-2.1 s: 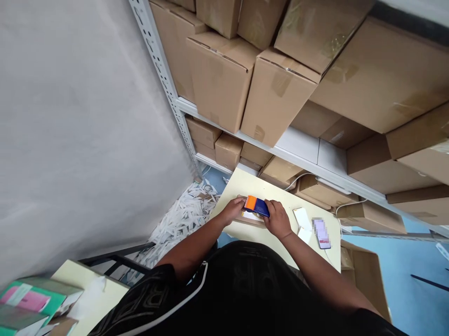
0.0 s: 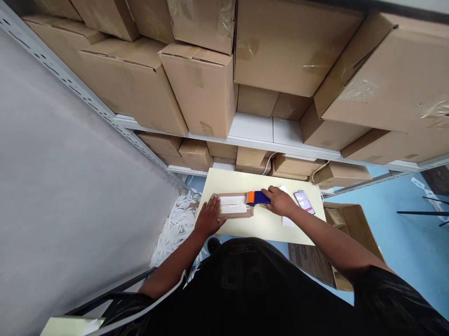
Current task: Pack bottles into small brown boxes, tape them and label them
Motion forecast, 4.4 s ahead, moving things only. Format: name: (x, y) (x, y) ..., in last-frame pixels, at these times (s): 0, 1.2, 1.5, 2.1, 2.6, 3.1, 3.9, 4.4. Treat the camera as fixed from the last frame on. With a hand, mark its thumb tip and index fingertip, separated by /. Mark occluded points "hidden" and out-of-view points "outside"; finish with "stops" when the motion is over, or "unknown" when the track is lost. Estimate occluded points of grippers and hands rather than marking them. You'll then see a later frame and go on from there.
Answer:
blue and orange tape dispenser: (257, 198) (266, 213) (265, 213) (267, 208) (264, 212) (267, 211) (264, 246) (247, 245)
left hand: (227, 217)/(221, 198) (221, 222)/(212, 201) (217, 221)/(210, 208) (218, 212)/(220, 209) (215, 208)/(217, 208) (247, 212)/(247, 216) (261, 206)/(261, 203) (257, 206)/(260, 204)
right hand: (266, 204)/(261, 191) (271, 213)/(271, 210) (267, 217)/(270, 207) (254, 211)/(257, 219) (268, 212)/(269, 209) (271, 214)/(273, 210) (267, 253)/(269, 239) (249, 252)/(251, 238)

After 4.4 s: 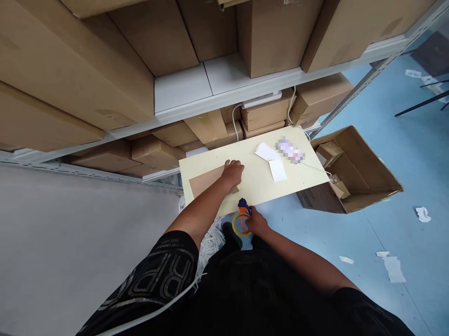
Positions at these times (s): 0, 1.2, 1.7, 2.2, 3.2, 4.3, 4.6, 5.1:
small brown cardboard box: (210, 182) (209, 186) (207, 184) (210, 180) (209, 182) (204, 186) (202, 188) (205, 192)
blue and orange tape dispenser: (243, 217) (243, 227) (238, 197) (232, 214) hidden (227, 226) (247, 217) (256, 185)
left hand: (240, 177)/(243, 174) (225, 204)/(213, 186) (214, 203)/(212, 182) (226, 193)/(215, 176) (224, 204)/(217, 185) unknown
right hand: (249, 222)/(248, 208) (248, 227)/(245, 213) (246, 200)/(243, 190) (239, 218)/(239, 207) unknown

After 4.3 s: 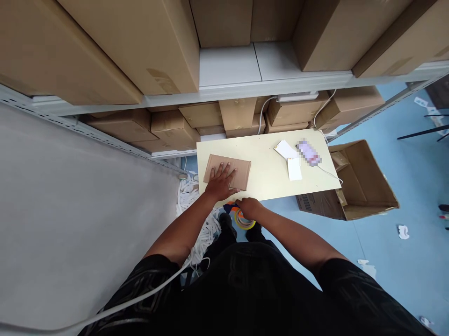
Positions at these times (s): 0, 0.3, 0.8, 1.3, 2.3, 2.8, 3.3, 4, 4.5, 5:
small brown cardboard box: (229, 172) (228, 173) (229, 177) (227, 178) (232, 167) (252, 80) (247, 52) (231, 168) stops
blue and orange tape dispenser: (240, 215) (261, 209) (271, 180) (272, 180) (272, 180) (272, 180) (272, 180) (272, 180) (268, 180) (271, 176)
right hand: (245, 212)/(238, 202) (268, 211)/(263, 202) (275, 182)/(276, 177) (248, 194)/(247, 182) (250, 171)/(249, 169) (287, 90)/(288, 79) (288, 51)/(289, 45) (250, 175)/(253, 168) (267, 179)/(269, 172) (279, 178)/(279, 179)

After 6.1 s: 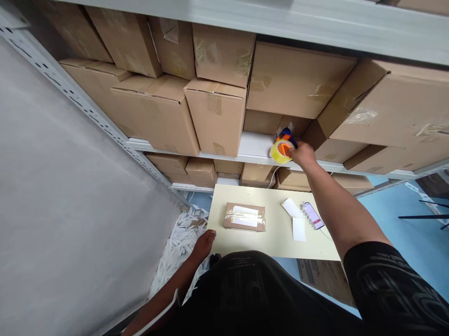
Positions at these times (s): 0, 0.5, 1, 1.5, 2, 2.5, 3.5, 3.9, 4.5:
white adhesive label: (299, 229) (299, 229) (299, 226) (298, 225) (281, 240) (268, 243) (265, 236) (254, 228) (252, 199)
left hand: (214, 233)/(216, 237) (222, 238)/(222, 243) (258, 243)/(256, 247) (285, 220)/(281, 224) (265, 222)/(262, 226) (250, 223)/(250, 227) (257, 219)/(255, 223) (248, 220)/(249, 223) (201, 233)/(201, 239)
right hand: (288, 150)/(291, 149) (304, 179)/(305, 181) (298, 224)/(302, 225) (303, 218)/(306, 220) (280, 225)/(285, 224) (268, 228)/(274, 227) (263, 220)/(265, 216) (254, 215)/(252, 220) (260, 200)/(259, 205)

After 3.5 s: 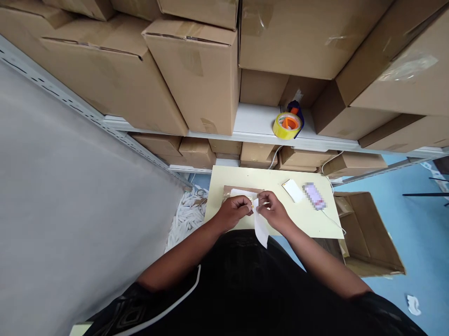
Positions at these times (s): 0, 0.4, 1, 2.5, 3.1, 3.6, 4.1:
small brown cardboard box: (243, 193) (243, 193) (243, 193) (243, 193) (243, 193) (242, 200) (257, 209)
white adhesive label: (261, 224) (249, 215) (244, 185) (231, 198) (244, 199) (243, 200) (259, 212)
left hand: (253, 207)/(251, 211) (244, 207)/(245, 210) (196, 219)/(197, 223) (197, 202)/(201, 206) (235, 197)/(232, 204) (227, 196)/(222, 190) (242, 206)/(242, 199)
right hand: (259, 207)/(262, 202) (250, 201)/(248, 207) (256, 185)/(256, 191) (256, 201)/(253, 200) (258, 198)/(256, 194) (258, 199)/(264, 193) (283, 214)/(279, 209)

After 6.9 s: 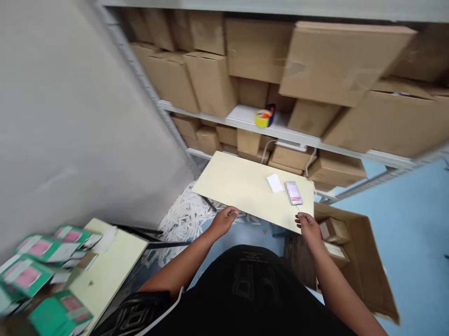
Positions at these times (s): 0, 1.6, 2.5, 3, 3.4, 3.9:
green and pink product box: (60, 315) outside outside (33, 224) (146, 193) (231, 167)
left hand: (238, 212)/(239, 213) (89, 315)/outside (102, 284)/(87, 284) (120, 230)/(132, 223) (166, 197)/(169, 183) (233, 180)/(239, 172)

